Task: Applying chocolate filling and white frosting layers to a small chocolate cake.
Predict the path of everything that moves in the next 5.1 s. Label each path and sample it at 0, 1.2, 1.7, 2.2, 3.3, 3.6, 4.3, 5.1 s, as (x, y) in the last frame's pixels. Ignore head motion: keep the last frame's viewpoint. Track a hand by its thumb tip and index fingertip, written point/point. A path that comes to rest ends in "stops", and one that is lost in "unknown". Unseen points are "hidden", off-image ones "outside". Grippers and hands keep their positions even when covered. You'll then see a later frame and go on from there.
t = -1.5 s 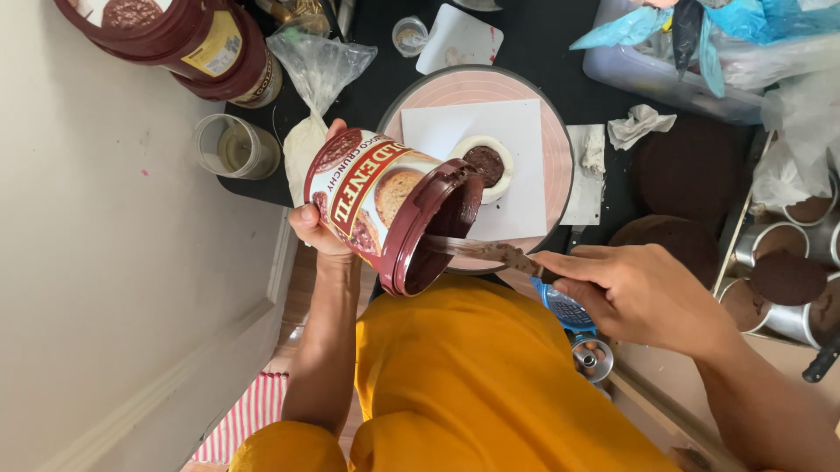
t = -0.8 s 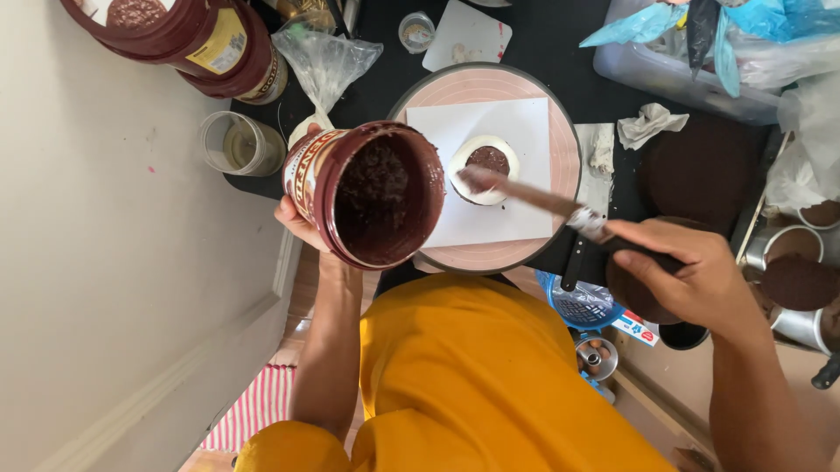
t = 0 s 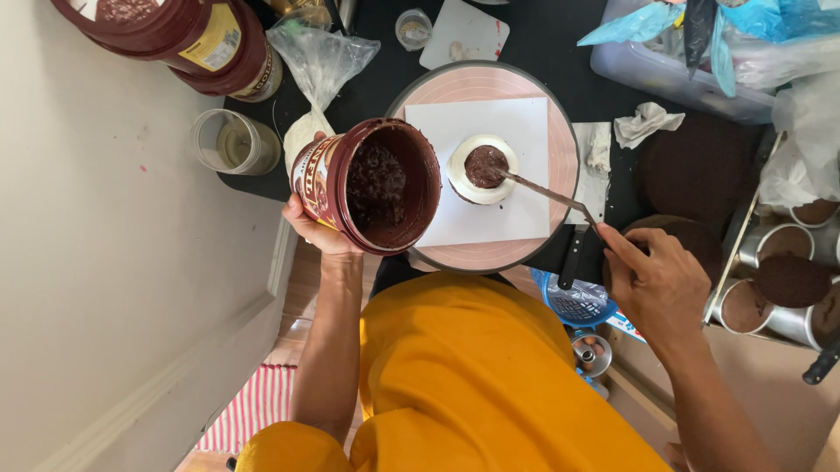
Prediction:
open maroon tub of chocolate filling: (366, 185) (375, 174) (380, 167) (378, 182) (371, 193) (369, 193) (341, 181) (335, 172)
chocolate-smeared offset spatula: (577, 207) (585, 206) (587, 204) (582, 193) (574, 178) (570, 176) (574, 176) (565, 202)
white square cake board: (479, 172) (479, 172) (479, 170) (482, 167) (482, 167) (482, 167) (476, 152) (481, 166)
small cake base with white frosting ring: (483, 169) (483, 169) (481, 168) (484, 166) (484, 166) (484, 166) (478, 153) (487, 161)
left hand: (293, 193)/(320, 133) (297, 179)/(325, 123) (302, 172)/(329, 113) (300, 187)/(329, 127) (293, 200)/(326, 144) (292, 200)/(328, 146) (261, 181)/(304, 133) (260, 159)/(309, 118)
right hand: (611, 252)/(600, 228) (633, 237)/(613, 219) (637, 241)/(619, 227) (627, 230)/(610, 210) (625, 214)/(603, 194) (616, 215)/(599, 196) (616, 223)/(605, 208) (597, 259)/(589, 237)

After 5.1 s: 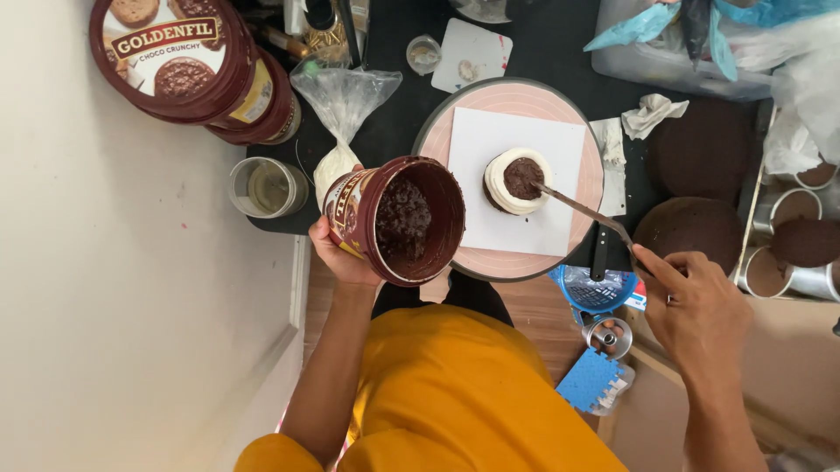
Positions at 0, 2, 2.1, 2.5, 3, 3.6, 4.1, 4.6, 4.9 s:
open maroon tub of chocolate filling: (395, 219) (193, 18) (192, 59) stops
small round chocolate cake layer: (806, 243) (806, 243) (806, 243) (806, 243) (808, 258) (743, 217) (542, 197) (533, 199) (531, 197)
left hand: (322, 214)/(360, 168) (221, 94)/(101, 105) (230, 121)/(114, 138) (369, 199)/(310, 192) unknown

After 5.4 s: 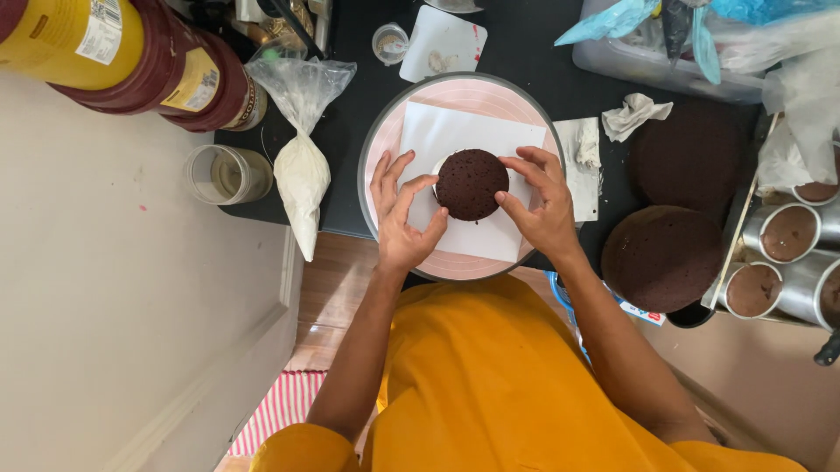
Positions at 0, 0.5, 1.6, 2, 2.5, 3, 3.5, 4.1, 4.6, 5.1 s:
pink cake turntable: (462, 176) (462, 176) (462, 176) (462, 176) (462, 176) (481, 173) stops
small round chocolate cake layer: (472, 184) (473, 184) (478, 165) (475, 164) (478, 169) (490, 177) (485, 179) stops
clear plastic cup of syrup: (228, 176) (228, 176) (228, 176) (228, 176) (228, 176) (228, 176) (228, 176) (248, 194) (292, 206) (376, 186)
metal spoon: hidden hidden hidden hidden hidden hidden hidden (251, 197) (291, 204) (392, 195)
left hand: (442, 211)/(435, 182) (445, 206)/(435, 165) (452, 195)/(436, 155) (451, 198)/(437, 155) (448, 187)/(433, 148) (397, 193)/(373, 157) (279, 196)/(189, 209) (291, 199)/(206, 184) (335, 231)/(255, 177) (399, 218)/(341, 143)
right hand: (497, 199)/(502, 163) (492, 206)/(519, 156) (484, 204)/(515, 157) (486, 204)/(515, 158) (495, 196)/(526, 152) (487, 205)/(507, 159) (456, 226)/(455, 185) (395, 221)/(382, 193) (322, 200)/(317, 178) (418, 188)/(425, 199)

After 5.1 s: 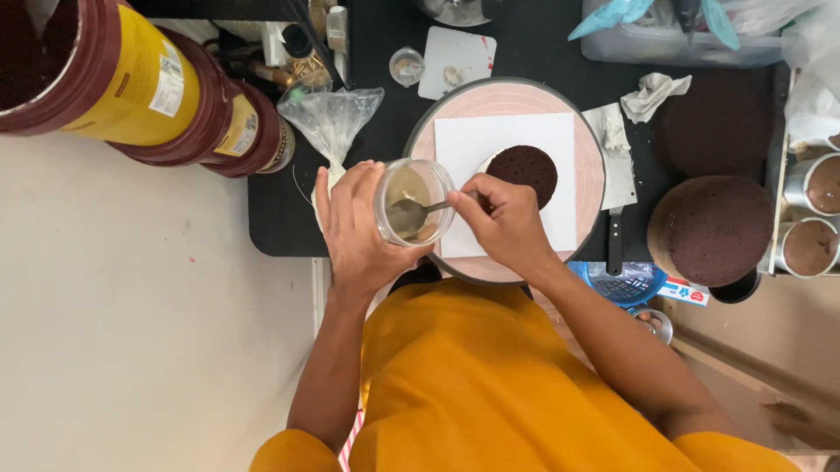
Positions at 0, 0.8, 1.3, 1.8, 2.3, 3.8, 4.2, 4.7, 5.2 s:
clear plastic cup of syrup: (413, 202) (420, 194) (413, 195) (403, 199) (402, 202) (447, 227) (426, 222) (424, 229) (372, 247)
metal spoon: (428, 208) (491, 198) (570, 194) (565, 196) (562, 175) (489, 234) (584, 215) (537, 209) (371, 245)
left hand: (437, 230)/(378, 167) (449, 229)/(389, 161) (443, 230)/(379, 161) (434, 231)/(370, 168) (432, 232)/(367, 171) (471, 254)/(420, 193) (452, 250)/(396, 191) (449, 253)/(395, 198) (409, 264)/(333, 220)
right hand: (452, 198)/(459, 208) (538, 191)/(536, 206) (620, 198)/(617, 212) (613, 201)/(608, 214) (610, 182)/(606, 199) (539, 231)/(537, 242) (632, 232)/(629, 244) (566, 234)/(573, 243) (435, 284)/(445, 269)

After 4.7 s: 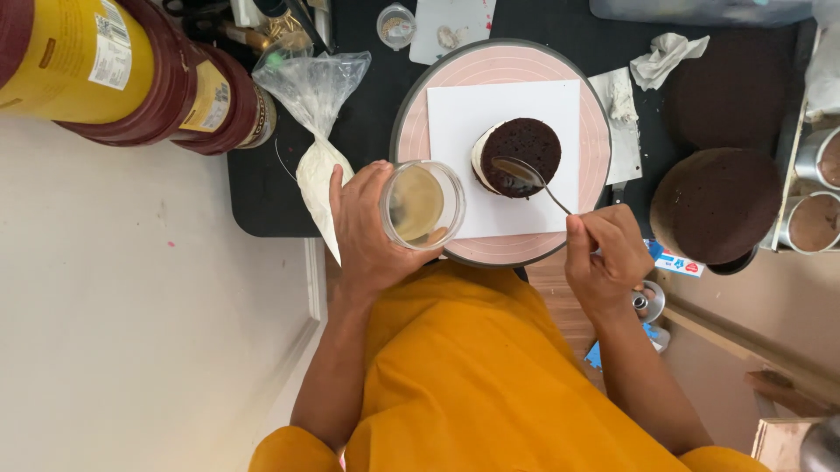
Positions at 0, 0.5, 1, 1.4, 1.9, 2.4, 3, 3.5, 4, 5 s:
pink cake turntable: (501, 152) (501, 152) (501, 152) (501, 152) (501, 152) (501, 152) (501, 152) (501, 152) (477, 141) (480, 140)
white square cake board: (505, 157) (505, 157) (505, 157) (505, 157) (505, 157) (505, 157) (505, 157) (505, 157) (479, 142) (485, 143)
small round chocolate cake layer: (521, 157) (521, 157) (521, 157) (521, 157) (521, 157) (521, 157) (521, 157) (521, 157) (472, 129) (483, 129)
clear plastic cup of syrup: (421, 205) (364, 222) (247, 212) (239, 187) stops
metal spoon: (545, 186) (362, 221) (231, 217) (234, 187) (234, 187) hidden hidden hidden hidden hidden
piping bag of white frosting: (322, 163) (322, 163) (322, 163) (322, 163) (325, 147) (517, 291) outside outside (722, 258) (656, 248)
left hand: (447, 231)/(390, 169) (405, 241)/(323, 193) (287, 202)/(210, 214) (297, 211)/(257, 226) (355, 178)/(300, 151) (506, 290)/(445, 218) (807, 313)/outside (805, 366)/outside (408, 214)/(403, 201) (436, 247)/(427, 243)
right hand: (573, 213)/(580, 223) (431, 263)/(443, 248) (498, 244)/(497, 241) (590, 227)/(574, 242) (584, 211)/(547, 228) (525, 222)/(469, 207) outside outside (788, 254)/(744, 266) (727, 243)/(684, 260)

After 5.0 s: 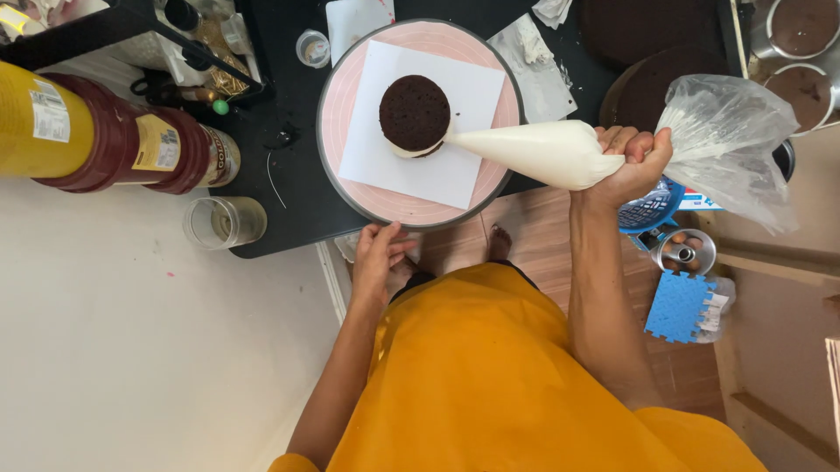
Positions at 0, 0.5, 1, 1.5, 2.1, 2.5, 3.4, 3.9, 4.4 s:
piping bag of white frosting: (577, 155) (573, 158) (572, 160) (569, 162) (568, 166) (569, 169) (570, 172) (449, 224) (292, 207)
left hand: (394, 223)/(394, 225) (402, 232)/(408, 234) (393, 226)/(389, 225) (403, 233)/(407, 236) (395, 230)/(382, 223) (397, 235)/(394, 228) (420, 242)/(430, 242) (436, 253)/(385, 202) (320, 221)/(271, 218)
right hand: (671, 132)/(635, 165) (667, 132)/(633, 166) (665, 134)/(631, 168) (667, 135)/(632, 169) (667, 138)/(632, 169) (666, 139)/(632, 170) (669, 143)/(635, 173) (520, 155)/(487, 199) (322, 254)/(304, 229)

